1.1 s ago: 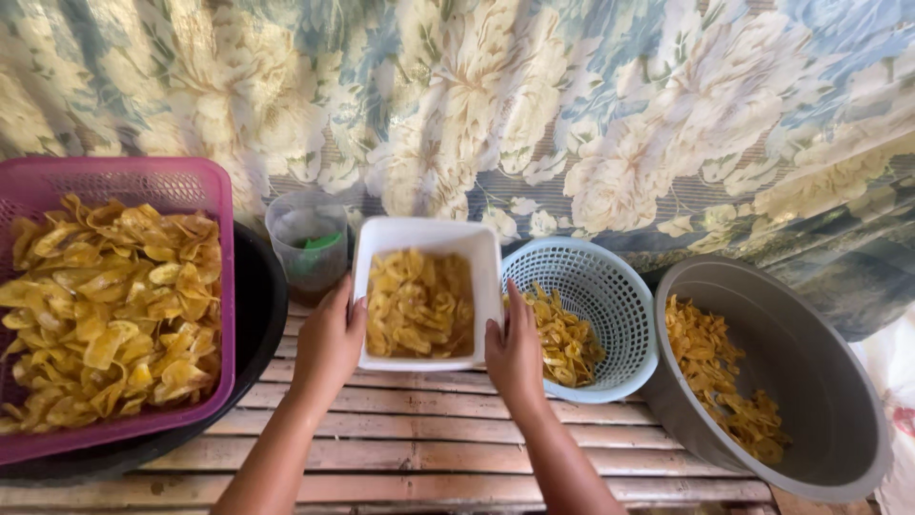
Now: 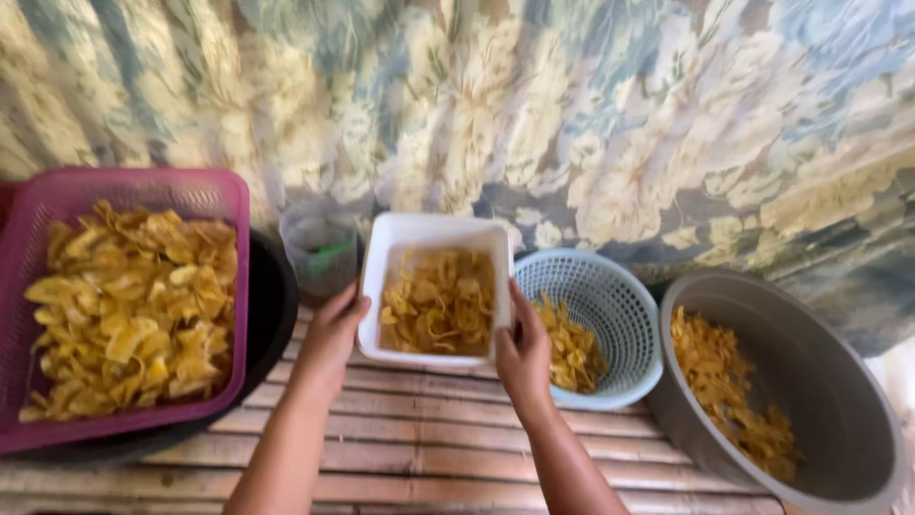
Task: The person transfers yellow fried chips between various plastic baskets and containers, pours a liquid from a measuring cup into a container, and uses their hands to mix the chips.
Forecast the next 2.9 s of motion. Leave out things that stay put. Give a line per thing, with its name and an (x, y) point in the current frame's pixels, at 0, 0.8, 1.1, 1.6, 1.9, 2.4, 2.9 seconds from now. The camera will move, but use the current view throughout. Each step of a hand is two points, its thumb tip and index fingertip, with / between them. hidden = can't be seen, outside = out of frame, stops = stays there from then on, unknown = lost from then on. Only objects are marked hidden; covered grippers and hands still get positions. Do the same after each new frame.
white square plastic tub of chips: (435, 290) (425, 307) (426, 328) (428, 315) (423, 306) stops
left hand: (370, 297)/(371, 279) (359, 313)/(366, 300) (356, 326)/(362, 312) (359, 313)/(364, 299) (351, 312)/(352, 293) stops
right hand: (506, 327)/(513, 279) (495, 336)/(498, 293) (498, 344)/(499, 305) (499, 328)/(500, 288) (495, 321)/(497, 280) stops

